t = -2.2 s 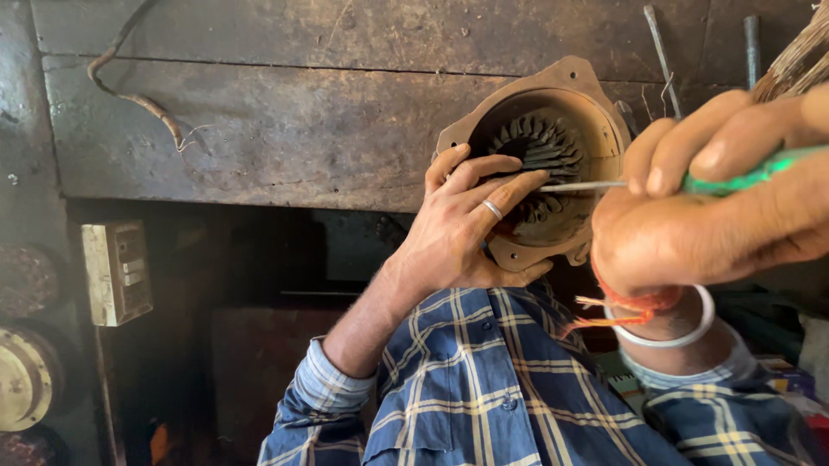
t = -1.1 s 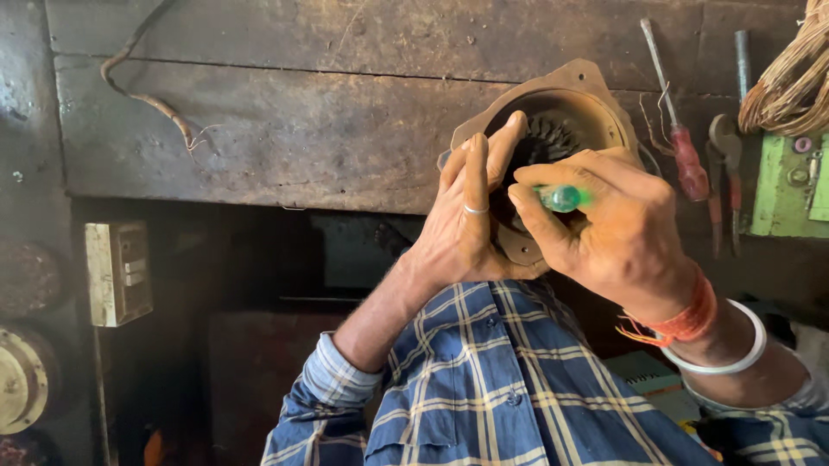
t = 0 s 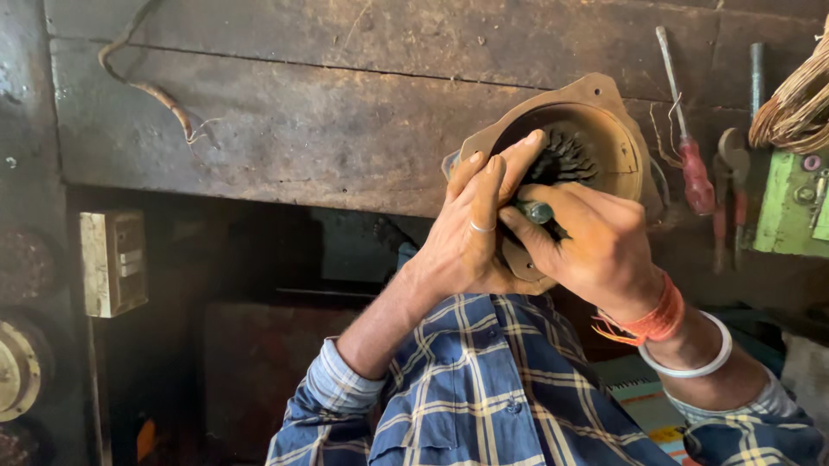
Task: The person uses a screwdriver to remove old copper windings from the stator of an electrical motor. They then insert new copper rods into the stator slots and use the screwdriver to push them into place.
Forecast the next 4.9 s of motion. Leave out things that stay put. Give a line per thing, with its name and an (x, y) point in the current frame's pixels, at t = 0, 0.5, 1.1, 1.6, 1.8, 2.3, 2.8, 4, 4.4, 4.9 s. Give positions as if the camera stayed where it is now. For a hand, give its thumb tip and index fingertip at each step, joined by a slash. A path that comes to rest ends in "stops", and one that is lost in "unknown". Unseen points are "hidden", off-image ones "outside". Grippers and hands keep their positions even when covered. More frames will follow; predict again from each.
green-handled screwdriver: (534, 211) (684, 207) (694, 208) (648, 251) (667, 279) (724, 207) (754, 188) (725, 224) (758, 202) (726, 200)
left hand: (553, 275)/(493, 158) (562, 282)/(534, 155) (555, 273)/(560, 183) (557, 272)/(560, 182) (554, 269)/(559, 180) (553, 266)/(554, 169) (554, 270)/(556, 172) (557, 304)/(538, 186) (562, 295)/(551, 175) (557, 296)/(546, 175)
right hand: (509, 215)/(525, 199) (626, 204)/(658, 182) (635, 202)/(661, 180) (620, 197)/(638, 179) (579, 214)/(592, 195) (652, 190)/(685, 208) (704, 208)/(715, 215) (823, 259)/(772, 153) outside/(765, 156) outside/(749, 161)

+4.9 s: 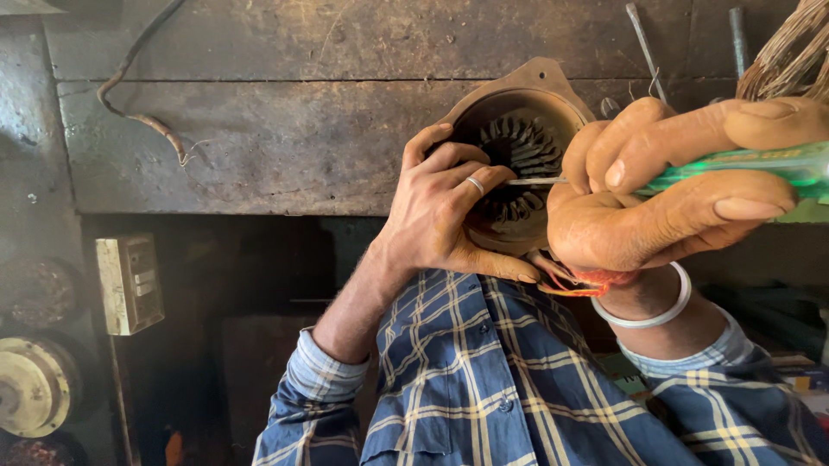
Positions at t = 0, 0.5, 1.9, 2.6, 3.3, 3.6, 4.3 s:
green-handled screwdriver: (654, 181) (612, 181) (435, 249) hidden hidden hidden (601, 103)
rusty motor stator housing: (518, 160) (519, 160) (517, 122) (515, 133) (513, 145) (511, 168) (515, 161)
left hand: (523, 290)/(502, 169) (529, 287)/(506, 165) (517, 270)/(480, 122) (508, 265)/(481, 148) (512, 289)/(413, 137) (509, 298)/(420, 133) (536, 249)/(499, 149)
right hand: (760, 220)/(677, 138) (641, 254)/(600, 173) (467, 278)/(448, 240) (426, 198)/(408, 148) (506, 232)/(495, 215) (475, 225)/(476, 215) (601, 105)/(610, 74)

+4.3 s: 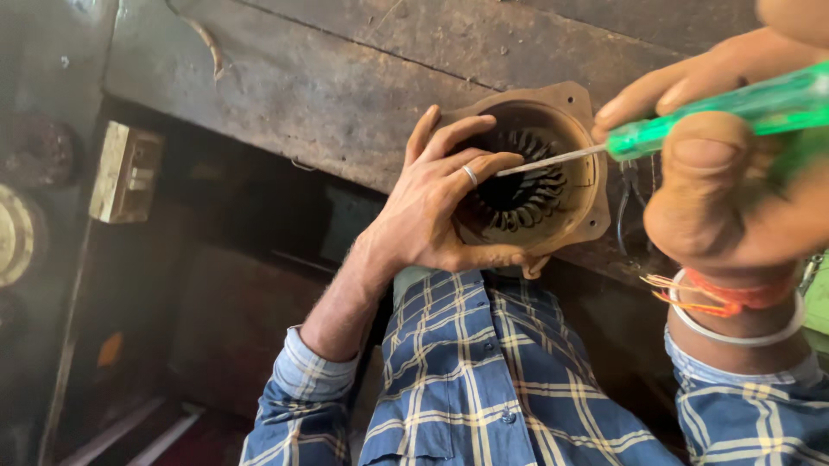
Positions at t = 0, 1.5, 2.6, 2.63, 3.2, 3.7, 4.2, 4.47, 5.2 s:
green-handled screwdriver: (619, 144) (486, 187) (675, 184) (677, 184) (664, 232) (700, 288) (708, 286) (700, 274) (628, 84)
rusty motor stator housing: (523, 175) (508, 141) (509, 188) (509, 187) (508, 191) (508, 189) (510, 189) (507, 188) (504, 181)
left hand: (517, 264)/(513, 159) (510, 270)/(513, 174) (509, 240)/(508, 165) (509, 237)/(508, 163) (513, 226)/(510, 159) (512, 214)/(512, 192) (508, 211)/(510, 191) (504, 208)/(507, 190) (461, 160)/(465, 134)
right hand: (619, 146)/(636, 118) (445, 198)/(448, 147) (691, 169)/(686, 188) (699, 173)/(691, 194) (684, 229)/(693, 229) (704, 302)/(701, 292) (733, 303)/(710, 303) (704, 302)/(688, 312) (510, 178)/(499, 154)

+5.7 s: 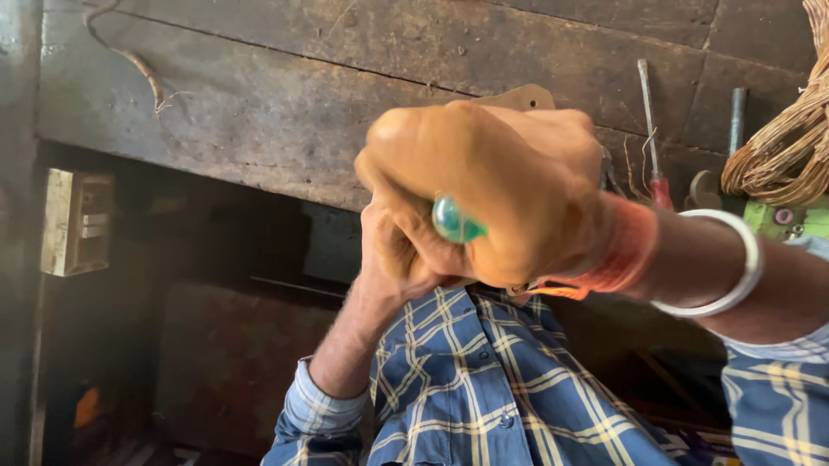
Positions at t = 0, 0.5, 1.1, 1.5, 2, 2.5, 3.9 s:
green-handled screwdriver: (453, 217) hidden hidden hidden hidden (522, 180) (607, 263)
rusty motor stator housing: (505, 168) (492, 183) (474, 203) (484, 176) (480, 192) (485, 205) (492, 184)
left hand: (458, 221)/(450, 186) (464, 225)/(431, 166) (467, 218)/(392, 132) (468, 217)/(365, 130) (452, 230)/(358, 147) (457, 228)/(413, 139) (476, 204)/(449, 96)
right hand: (393, 247)/(373, 196) (341, 246)/(325, 192) (413, 221)/(429, 175) (423, 228)/(414, 197) (436, 226)/(441, 203) (509, 235)/(521, 196) (678, 369)/(713, 360)

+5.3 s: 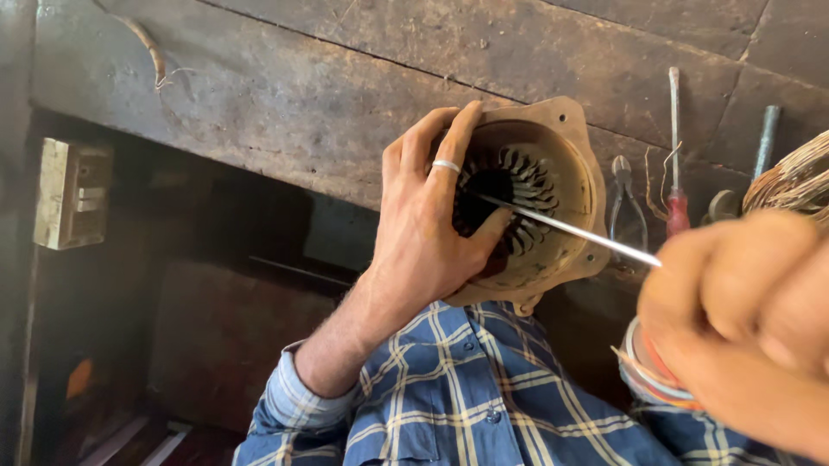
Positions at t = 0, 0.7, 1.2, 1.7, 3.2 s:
green-handled screwdriver: (648, 259) (536, 109) (466, 189) (598, 158) (659, 294)
rusty motor stator housing: (510, 202) (511, 219) (507, 223) (496, 199) (505, 206)
left hand: (498, 217)/(471, 104) (526, 237)/(500, 167) (514, 312)/(392, 110) (507, 289)/(464, 144) (507, 211)/(493, 143)
right hand: (718, 370)/(769, 367) (620, 144)/(550, 63) (417, 203)/(438, 175) (607, 171)/(650, 155) (710, 399)/(773, 406)

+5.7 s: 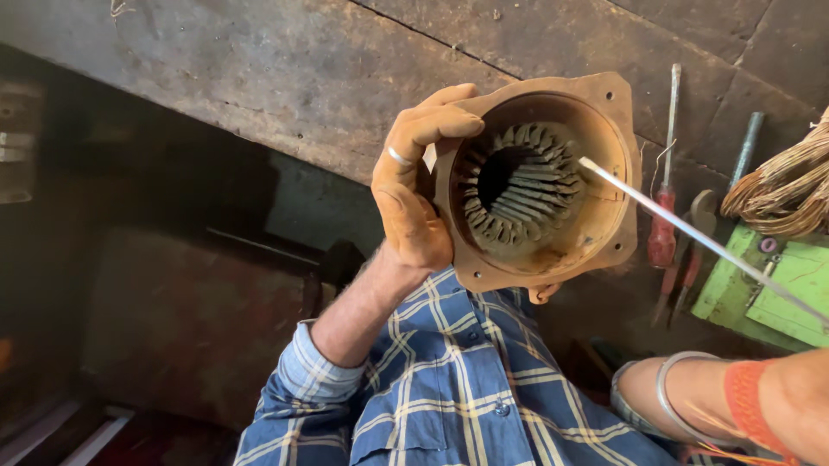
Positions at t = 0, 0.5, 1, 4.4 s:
green-handled screwdriver: hidden hidden outside (657, 151)
rusty motor stator housing: (534, 184) (535, 182) (539, 153) (437, 53)
left hand: (393, 206)/(468, 134) (551, 330)/(525, 249) (563, 147)/(638, 79) outside

